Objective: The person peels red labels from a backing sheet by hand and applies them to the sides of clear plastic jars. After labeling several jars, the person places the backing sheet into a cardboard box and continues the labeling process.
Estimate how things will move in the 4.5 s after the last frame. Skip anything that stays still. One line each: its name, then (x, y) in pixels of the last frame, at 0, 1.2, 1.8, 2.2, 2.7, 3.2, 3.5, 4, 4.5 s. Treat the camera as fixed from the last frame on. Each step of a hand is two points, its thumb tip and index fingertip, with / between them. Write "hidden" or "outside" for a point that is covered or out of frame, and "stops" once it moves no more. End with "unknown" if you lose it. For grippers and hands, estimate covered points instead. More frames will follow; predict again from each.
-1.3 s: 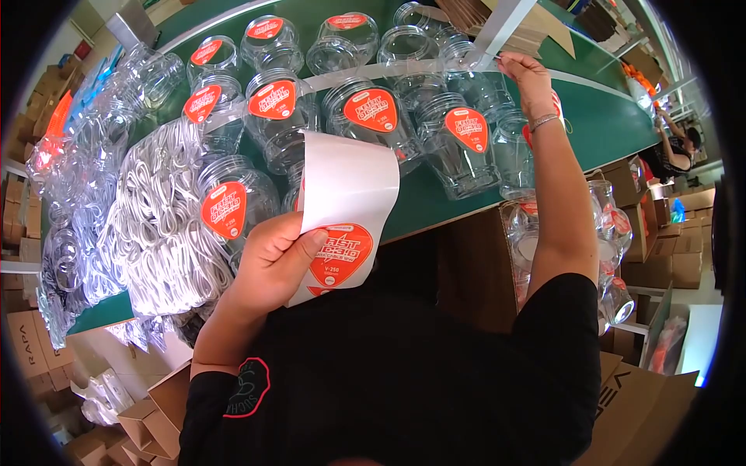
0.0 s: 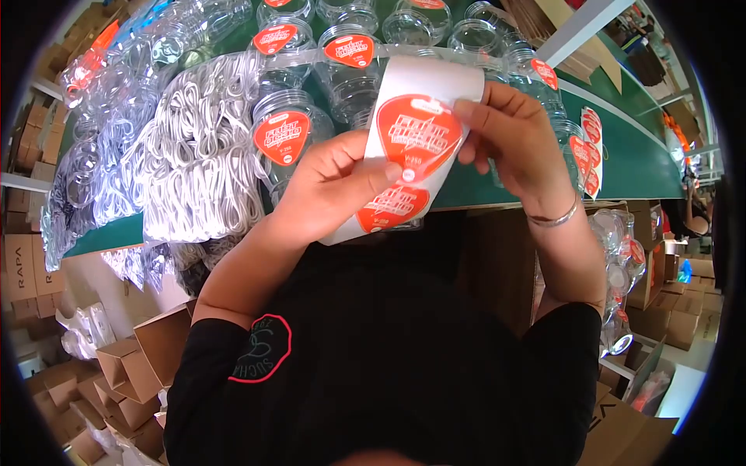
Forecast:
white label backing sheet: (414, 151) (363, 155) (368, 156) (376, 162) (388, 138) (379, 149) (379, 146) (381, 147) (378, 138)
red teardrop label: (416, 136) (363, 131) (363, 137) (360, 137) (456, 92) (494, 24) (490, 29) (489, 37) (492, 40)
red teardrop label: (393, 206) (374, 205) (379, 209) (380, 210) (367, 211) (358, 211) (356, 209) (360, 207) (362, 195)
left hand: (394, 165)/(408, 152) (376, 163)/(389, 162) (379, 174)/(391, 169) (380, 178)/(395, 171) (370, 174)/(379, 177) (361, 182)/(373, 179) (362, 179)/(373, 175) (366, 178)/(376, 176) (366, 170)/(376, 166)
right hand: (462, 114)/(459, 110) (399, 166)/(395, 152) (403, 172)/(396, 160) (407, 163)/(402, 160) (503, 94)/(492, 82) (513, 38)/(511, 35) (505, 41)/(505, 38) (500, 50)/(500, 46) (476, 52)/(475, 66)

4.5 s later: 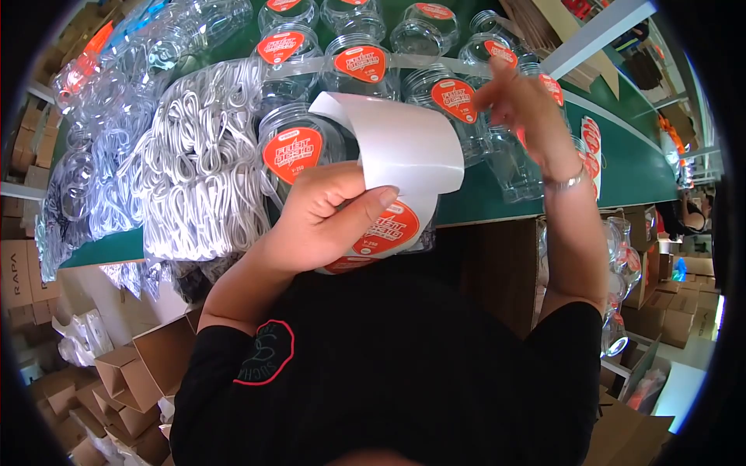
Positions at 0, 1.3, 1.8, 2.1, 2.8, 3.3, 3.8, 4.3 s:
white label backing sheet: (402, 169) (384, 229) (379, 220) (381, 220) (395, 191) (396, 165) stops
red teardrop label: (386, 227) (351, 186) (417, 196) (350, 171) (502, 120) (519, 15) (510, 17) (507, 21)
left hand: (389, 201)/(399, 198) (371, 231)/(417, 187) (364, 229)/(399, 169) (371, 220)/(405, 160) (361, 211)/(408, 186) (372, 197)/(410, 175) (369, 194)/(404, 170) (376, 191)/(410, 171)
right hand: (494, 74)/(491, 87) (405, 231)/(397, 206) (409, 215)/(402, 200) (408, 199)/(395, 190) (518, 107)/(506, 97) (535, 23)/(530, 17) (529, 25)/(521, 19) (528, 28)/(519, 22)

